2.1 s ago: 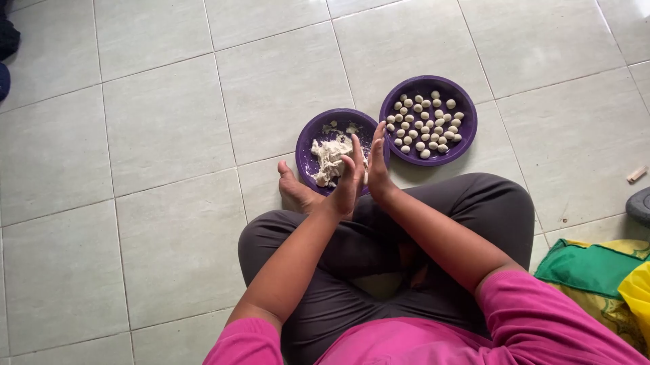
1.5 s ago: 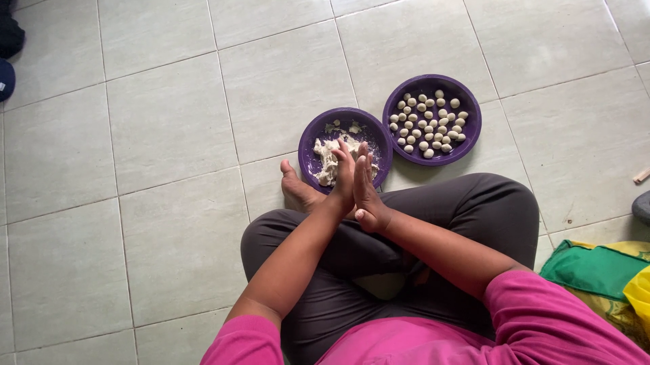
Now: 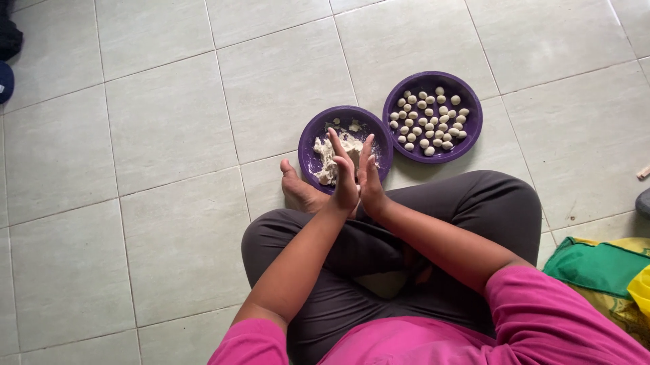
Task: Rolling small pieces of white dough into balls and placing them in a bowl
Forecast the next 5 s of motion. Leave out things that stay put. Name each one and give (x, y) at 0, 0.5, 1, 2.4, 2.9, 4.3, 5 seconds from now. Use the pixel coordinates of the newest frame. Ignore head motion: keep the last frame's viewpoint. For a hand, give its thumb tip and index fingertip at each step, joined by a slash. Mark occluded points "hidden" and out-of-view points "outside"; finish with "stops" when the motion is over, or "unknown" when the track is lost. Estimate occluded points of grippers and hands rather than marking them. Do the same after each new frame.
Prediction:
small white dough ball: (359, 189) (356, 191) (365, 184) (363, 187) (361, 187) (368, 173) (364, 179)
left hand: (334, 154)/(332, 129) (328, 150)/(328, 130) (337, 151)/(349, 138) (342, 147)/(354, 133) (351, 147)/(352, 135) (352, 153)/(346, 128) (349, 141)/(345, 126)
right hand: (380, 157)/(372, 131) (377, 159)/(368, 139) (389, 138)/(390, 109) (384, 150)/(387, 115) (367, 159)/(371, 132) (377, 135)/(374, 119) (367, 140)/(374, 116)

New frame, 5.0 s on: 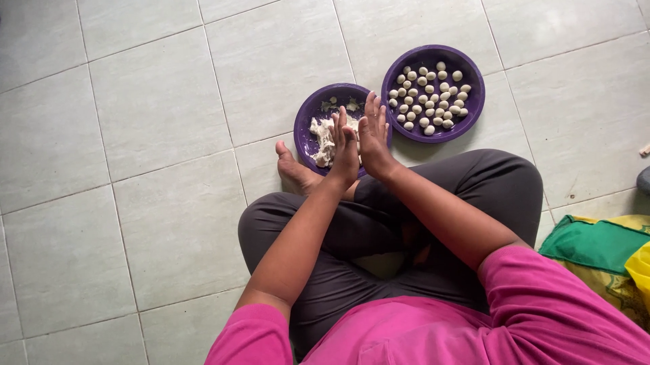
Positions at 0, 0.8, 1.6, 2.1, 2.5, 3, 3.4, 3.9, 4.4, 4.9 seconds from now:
small white dough ball: (360, 159) (355, 152) (358, 154) (356, 153) (353, 148) (350, 143) (440, 103) hidden hidden hidden
left hand: (344, 120)/(340, 104) (341, 117)/(336, 104) (344, 118)/(345, 102) (340, 122)/(346, 104) (353, 134)/(377, 139) (348, 118)/(354, 129) (410, 88)/(421, 96) (412, 102)/(406, 102) (418, 109)/(417, 112) (410, 102)/(404, 100)
right hand: (363, 119)/(370, 93) (359, 126)/(364, 97) (365, 127)/(367, 98) (364, 118)/(370, 88) (370, 117)/(377, 84) (368, 115)/(363, 106) (442, 94)/(435, 97) (437, 104)/(435, 105) (432, 120)/(433, 117) (446, 95)/(440, 86)

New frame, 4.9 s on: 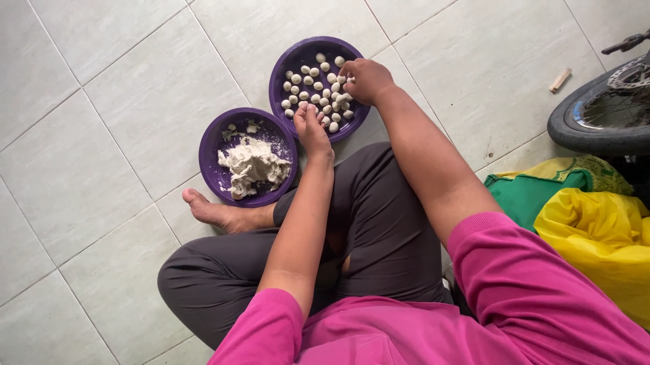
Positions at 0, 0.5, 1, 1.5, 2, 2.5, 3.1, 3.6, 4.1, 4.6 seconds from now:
left hand: (309, 107)/(308, 104) (266, 144)/(265, 132) (235, 152)/(223, 140) (240, 148)/(233, 137) (237, 150)/(237, 139) (244, 159)/(243, 145) (245, 147)/(241, 138) (247, 146)/(245, 137) (244, 140)/(241, 132) (233, 136)/(232, 128)
right hand: (348, 85)/(341, 77) (373, 88)/(379, 61) (273, 126)/(267, 117) (272, 125)/(254, 117) (267, 120)/(248, 118) (268, 124)/(264, 121) (279, 126)/(267, 128) (280, 125)/(268, 118) (244, 140)/(238, 128) (238, 143)/(231, 133)

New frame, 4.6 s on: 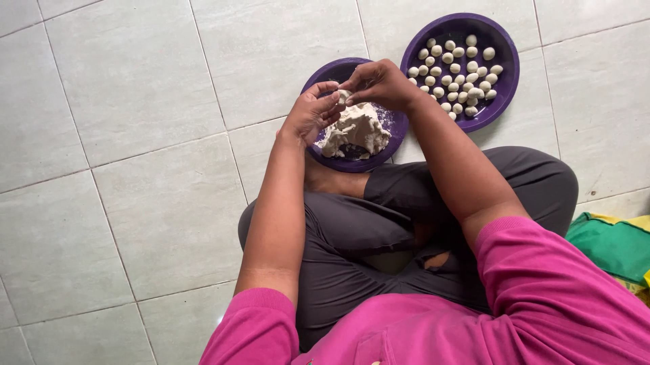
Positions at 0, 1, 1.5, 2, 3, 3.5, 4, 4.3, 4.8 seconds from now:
small piece of white dough: (342, 97) (381, 127) (364, 131) (359, 128) (357, 122) stops
left hand: (339, 95)/(335, 87) (386, 127)/(380, 117) (368, 143)/(356, 113) (370, 138)/(362, 110) (364, 136)/(349, 106) stops
right hand: (346, 105)/(343, 92) (380, 138)/(387, 124) (369, 132)/(370, 129) (363, 134)/(367, 128) (358, 135)/(361, 128) stops

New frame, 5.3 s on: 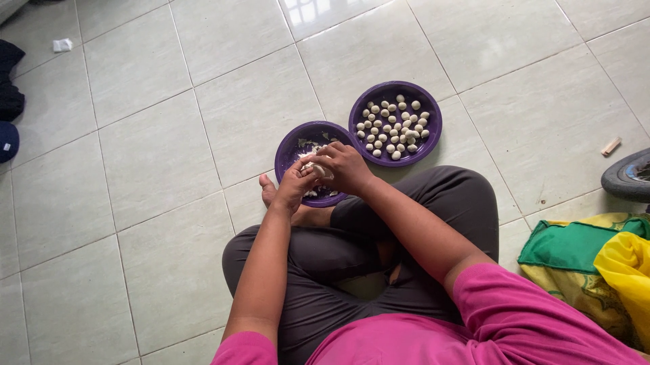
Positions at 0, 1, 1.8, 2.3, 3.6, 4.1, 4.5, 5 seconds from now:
left hand: (322, 174)/(317, 155) (322, 168)/(315, 154) (322, 167)/(318, 154) (310, 157)/(312, 150) (271, 170)/(307, 147) (320, 174)/(328, 162) (318, 177)/(315, 158) (323, 176)/(316, 155)
right hand: (317, 178)/(316, 164) (319, 174)/(320, 168) (322, 171)/(325, 167) (317, 173)/(321, 169) (315, 243)/(307, 186) (328, 198)/(339, 144) (328, 185)/(338, 139) (331, 241)/(326, 176)

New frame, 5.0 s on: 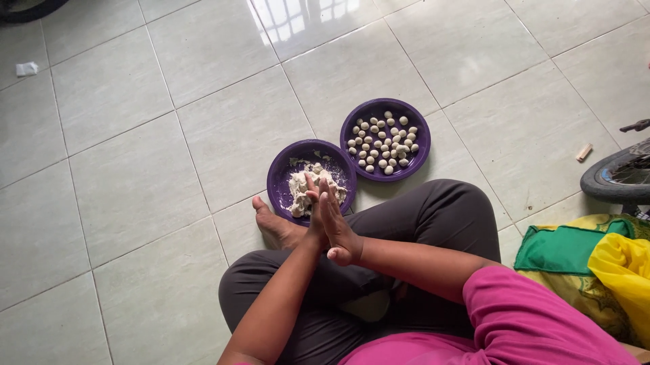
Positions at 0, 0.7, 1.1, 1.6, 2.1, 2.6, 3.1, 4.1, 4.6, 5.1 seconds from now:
small piece of white dough: hidden (322, 219) (326, 218) (327, 222) (331, 219) (352, 218) (375, 199) (386, 189) (387, 187) (371, 178)
left hand: (315, 192)/(306, 172) (285, 194)/(291, 169) (297, 195)/(297, 173) (297, 190)/(304, 169) (311, 190)/(317, 172) (313, 204)/(319, 170) (348, 173)/(342, 140) (374, 175)/(345, 141) (349, 167)/(340, 131) (353, 164)/(322, 134)
right hand: (332, 260)/(322, 193) (345, 201)/(333, 163) (336, 188)/(330, 174) (348, 171)/(340, 144) (345, 195)/(340, 152) (364, 219)/(353, 156) (397, 217)/(390, 146) (417, 173)/(390, 118) (403, 182)/(376, 126) (397, 176)/(367, 127)

